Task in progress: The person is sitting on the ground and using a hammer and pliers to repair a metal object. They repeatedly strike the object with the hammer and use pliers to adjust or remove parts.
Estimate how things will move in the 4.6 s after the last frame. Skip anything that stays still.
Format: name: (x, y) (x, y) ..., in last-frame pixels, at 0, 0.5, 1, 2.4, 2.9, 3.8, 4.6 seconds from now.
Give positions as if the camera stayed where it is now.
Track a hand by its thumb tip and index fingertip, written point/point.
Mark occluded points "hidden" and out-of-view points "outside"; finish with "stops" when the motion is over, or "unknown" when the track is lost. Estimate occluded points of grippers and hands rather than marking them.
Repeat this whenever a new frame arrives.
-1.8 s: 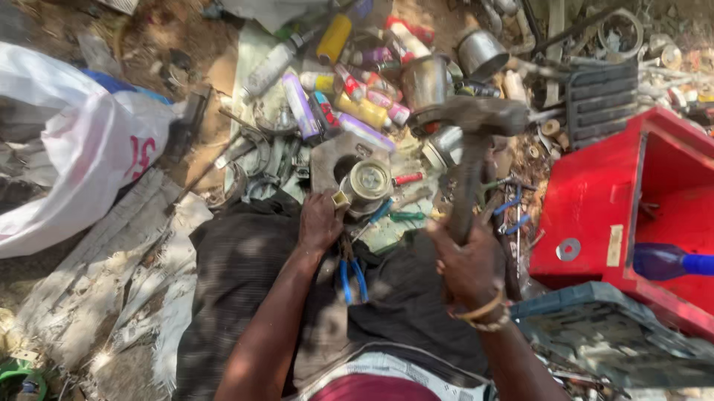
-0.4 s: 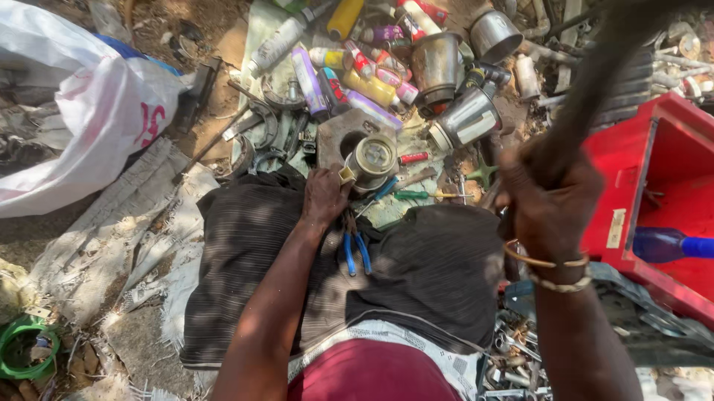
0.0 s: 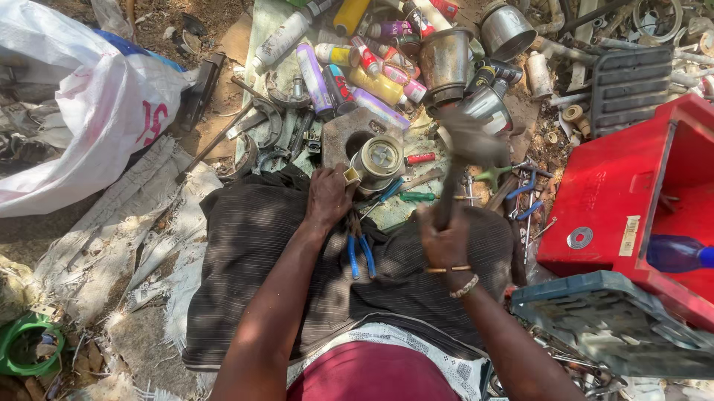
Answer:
hammer: (460, 173) (671, 177) (659, 128) (420, 196) (409, 186) stops
small steel mixer jar: (377, 164) (373, 166) (369, 160) (368, 162) (372, 161) (366, 147) (365, 161)
round metal jar base: (382, 155) (378, 158) (369, 151) hidden hidden (133, 105) hidden
small white plastic ring: hidden hidden hidden (373, 153) (375, 152) (369, 138) (364, 145)
left hand: (355, 180)/(346, 172) (351, 185)/(344, 174) (359, 179)/(339, 167) (316, 165)/(297, 143) (372, 155)/(367, 130) (137, 145)/(82, 118) (338, 170)/(327, 161)
right hand: (399, 226)/(410, 229) (596, 144)/(565, 155) (576, 125)/(577, 143) (404, 211)/(415, 194) (387, 198)/(409, 169) (396, 197)/(401, 183) (386, 198)/(402, 175)

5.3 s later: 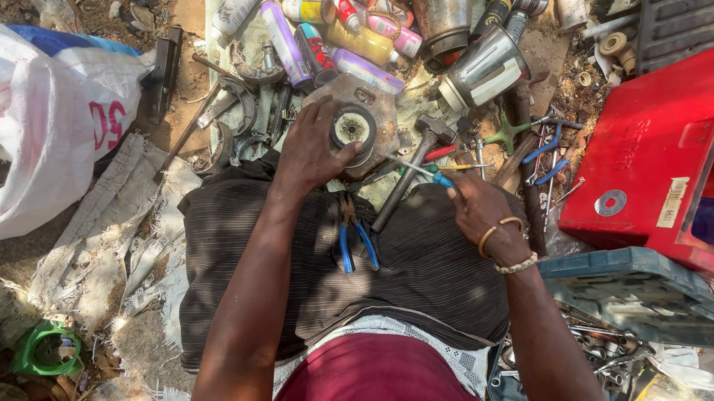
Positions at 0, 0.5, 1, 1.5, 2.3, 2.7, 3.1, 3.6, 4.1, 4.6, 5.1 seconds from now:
small steel mixer jar: (351, 134) (357, 135) (355, 137) (349, 132) (348, 129) (349, 115) (361, 134) (371, 145) (364, 130) (372, 131) (369, 133)
blue-handled screwdriver: (430, 174) (410, 156) (397, 151) (387, 153) (383, 153) (389, 137) (400, 165) (409, 163) (399, 166) (394, 149) (391, 148)
left hand: (356, 148)/(339, 105) (363, 164)/(363, 105) (363, 164)/(362, 101) (360, 165)/(354, 101) (336, 141)/(338, 127) outside (359, 147)/(362, 87) (368, 163)/(384, 111) (368, 167)/(369, 93) (381, 161)/(365, 98) (377, 160)/(363, 101)
right hand: (447, 187)/(443, 175) (419, 171)/(417, 152) (403, 168)/(400, 153) (395, 179)/(392, 156) (390, 167)/(391, 150) (396, 151)/(402, 134) (405, 175)/(412, 161) (418, 179)/(420, 163) (404, 179)/(405, 162) (409, 155)/(402, 150) (400, 171)/(388, 152)

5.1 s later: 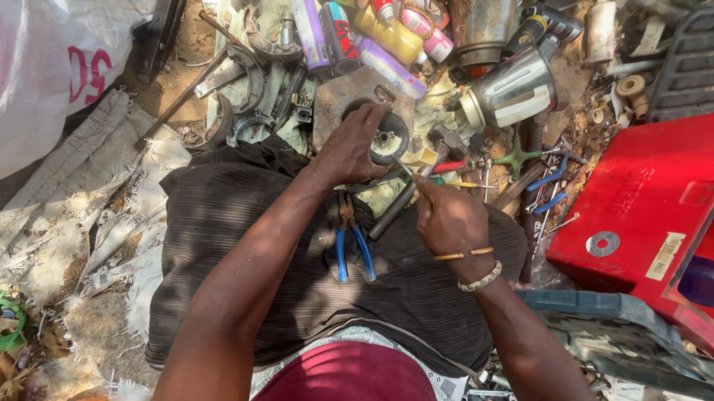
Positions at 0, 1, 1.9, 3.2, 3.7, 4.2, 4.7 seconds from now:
blue-handled screwdriver: (415, 178) (413, 187) (405, 179) (431, 196) (418, 195) (409, 195) (406, 179)
left hand: (388, 175)/(385, 109) (381, 173)/(400, 139) (369, 124)/(369, 105) (379, 181)/(397, 114) (389, 189)/(400, 116) (392, 182)/(396, 117) (390, 182)/(388, 116)
right hand: (414, 196)/(406, 174) (418, 205)/(410, 179) (418, 207)/(411, 180) (428, 215)/(433, 192) (428, 214)/(415, 196) (414, 215)/(410, 187) (419, 208)/(412, 183)

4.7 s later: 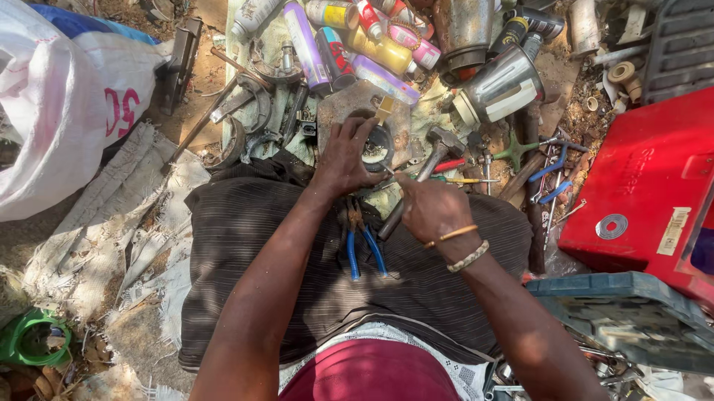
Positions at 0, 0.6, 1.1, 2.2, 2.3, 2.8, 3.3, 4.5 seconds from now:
small steel mixer jar: (371, 148) (372, 147) (371, 150) (375, 144) (371, 150) (372, 142) (368, 154) (369, 166)
blue-handled screwdriver: (397, 178) (391, 177) (394, 169) (393, 176) (390, 179) (392, 159) (394, 170) (387, 184)
left hand: (383, 183)/(373, 123) (381, 179)/(370, 119) (373, 158)/(369, 122) (376, 179)/(371, 115) (377, 177)/(371, 114) (375, 178)/(370, 113) (347, 132)/(348, 131) (377, 187)/(368, 130)
right hand: (413, 204)/(403, 182) (396, 204)/(395, 179) (397, 189)/(394, 164) (395, 202)/(395, 175) (396, 203)/(393, 172) (403, 175)/(400, 165) (405, 189)/(401, 165) (398, 206)/(393, 185)

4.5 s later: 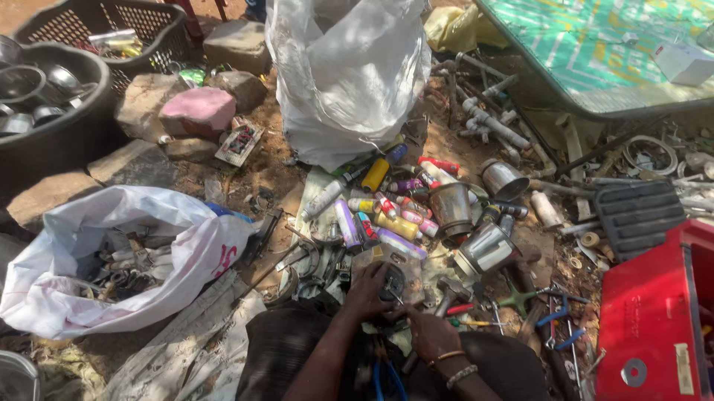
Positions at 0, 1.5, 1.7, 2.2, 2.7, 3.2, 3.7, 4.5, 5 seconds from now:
small steel mixer jar: (387, 286) (388, 269) (388, 273) (388, 271) (386, 273) (349, 282) (370, 300) hidden hidden
blue-handled screwdriver: (403, 304) (410, 290) (414, 296) (405, 274) (430, 301) (429, 320) (425, 317) (419, 334) (419, 334)
left hand: (394, 306)/(386, 258) (395, 297)/(383, 249) (396, 296)/(384, 250) (396, 290)/(383, 247) (395, 299)/(380, 250) (315, 273)/(341, 263) (332, 289)/(350, 285) (216, 222)/(233, 207) (297, 272)/(324, 263)
right hand: (413, 325)/(408, 306) (419, 308)/(408, 288) (417, 311)/(404, 286) (418, 280)/(414, 277) (428, 309)/(426, 288) (427, 327)/(429, 320) (425, 324)/(434, 311) (430, 324)/(437, 317) (426, 325)/(432, 318)

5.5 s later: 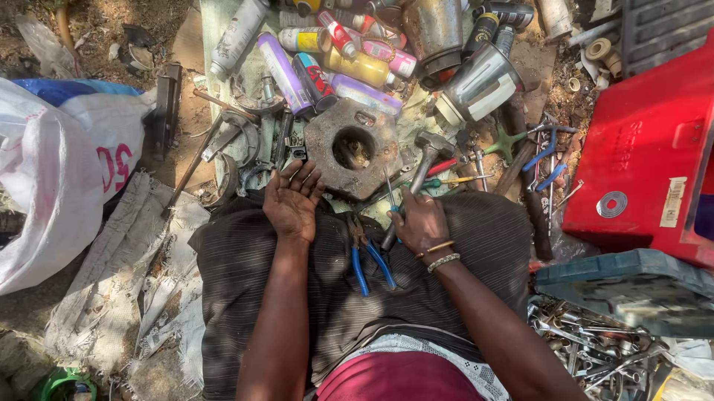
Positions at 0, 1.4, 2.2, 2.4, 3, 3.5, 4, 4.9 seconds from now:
large steel mixer jar with white handle and base: (479, 89) (479, 89) (479, 89) (479, 89) (479, 89) (479, 89) (479, 89) (474, 113)
small brass bushings and bits: hidden hidden (400, 189) (419, 212) outside hidden hidden hidden
left hand: (272, 175)/(298, 164) (270, 174)/(293, 166) (293, 183)/(309, 180) (295, 177)/(311, 175) (300, 174)/(320, 170) (284, 183)/(307, 178) (283, 182)/(299, 182) (293, 181)/(306, 182)
right hand: (391, 216)/(404, 188) (329, 158)/(330, 151) (429, 216)/(400, 206) (429, 177)/(404, 179) (368, 257)/(361, 231) (463, 258)/(433, 252) (490, 99)/(545, 73) (472, 138)/(518, 116)

